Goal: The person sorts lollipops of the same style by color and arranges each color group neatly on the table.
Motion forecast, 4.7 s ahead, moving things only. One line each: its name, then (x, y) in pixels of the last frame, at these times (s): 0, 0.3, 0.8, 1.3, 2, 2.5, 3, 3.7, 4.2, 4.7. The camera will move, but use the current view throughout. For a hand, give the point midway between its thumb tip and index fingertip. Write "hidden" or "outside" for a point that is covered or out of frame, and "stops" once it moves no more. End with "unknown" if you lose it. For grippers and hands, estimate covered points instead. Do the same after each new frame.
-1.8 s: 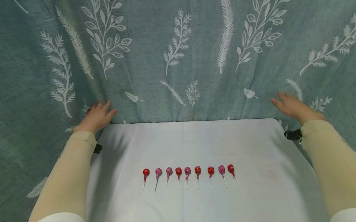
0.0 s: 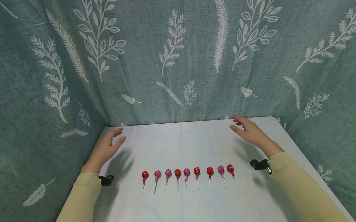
pink lollipop: (157, 176) (157, 176) (157, 176) (157, 176) (157, 176) (157, 176) (158, 175) (158, 171) (158, 157) (164, 145)
left hand: (120, 133) (125, 137) (132, 145) (139, 150) (151, 161) (156, 170) (155, 173) (156, 169) (156, 155) (162, 142)
right hand: (225, 122) (216, 127) (198, 138) (178, 149) (163, 164) (161, 170) (162, 172) stops

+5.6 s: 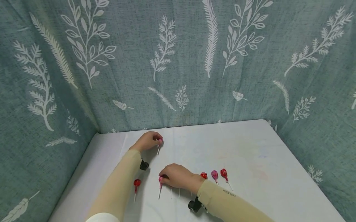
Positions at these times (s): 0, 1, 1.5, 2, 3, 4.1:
pink lollipop: (161, 181) (161, 177) (166, 161) (172, 151) (172, 143) (172, 142)
right hand: (156, 179) (156, 175) (161, 160) (166, 150) (167, 142) (173, 137)

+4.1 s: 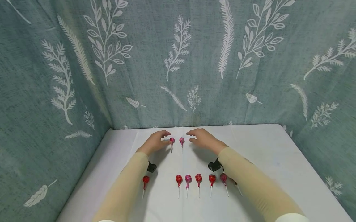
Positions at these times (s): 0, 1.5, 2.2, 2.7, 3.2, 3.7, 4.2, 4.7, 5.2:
pink lollipop: (188, 180) (189, 178) (190, 170) (192, 150) (193, 142) stops
pink lollipop: (224, 179) (224, 176) (224, 176) (225, 177) (225, 177) (225, 178) (225, 177) (225, 170) (221, 153)
left hand: (167, 138) (186, 176) (187, 169) (189, 149) (190, 141) stops
right hand: (183, 137) (216, 175) (217, 175) (217, 176) (217, 176) (218, 176) (218, 175) (217, 168) (214, 151)

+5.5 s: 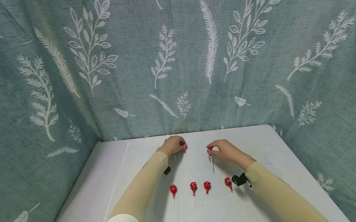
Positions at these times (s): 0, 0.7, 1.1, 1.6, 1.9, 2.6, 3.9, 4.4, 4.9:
pink lollipop: (210, 152) (202, 147) (199, 146) stops
red lollipop: (138, 193) (138, 193) (138, 193) (138, 193) (138, 193) (138, 193) (138, 193) (137, 192) (145, 179)
left hand: (181, 146) (181, 146) (181, 146) (181, 146) (181, 145) (172, 148) (135, 184) (135, 189) (142, 176)
right hand: (203, 150) (195, 145) (192, 143) (192, 143) (191, 142) (186, 148) (166, 184) (165, 189) (166, 189)

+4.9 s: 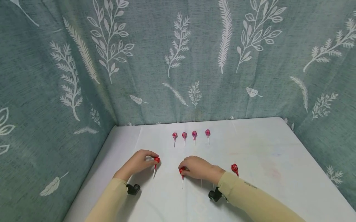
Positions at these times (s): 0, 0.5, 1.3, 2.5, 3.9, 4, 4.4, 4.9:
red lollipop: (157, 162) (162, 152) stops
red lollipop: (182, 172) (183, 172) (183, 172) (181, 154) (179, 150) stops
left hand: (154, 159) (159, 150) (160, 148) (159, 149) (159, 147) (160, 146) (174, 147) (191, 157)
right hand: (176, 172) (177, 172) (177, 171) (175, 152) (175, 146) (178, 145) (194, 147) (208, 156)

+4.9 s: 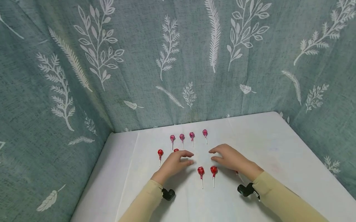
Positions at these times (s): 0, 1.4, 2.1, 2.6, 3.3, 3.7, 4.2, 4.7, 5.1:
red lollipop: (201, 172) (199, 165) (194, 152) (191, 151) stops
red lollipop: (214, 171) (214, 170) (214, 171) (214, 171) (214, 168) (214, 159) (211, 153) (208, 146) (205, 145)
left hand: (189, 158) (195, 163) (190, 150) (187, 148) stops
right hand: (206, 156) (208, 169) (208, 169) (208, 169) (208, 167) (209, 159) (206, 152) (202, 145) (199, 145)

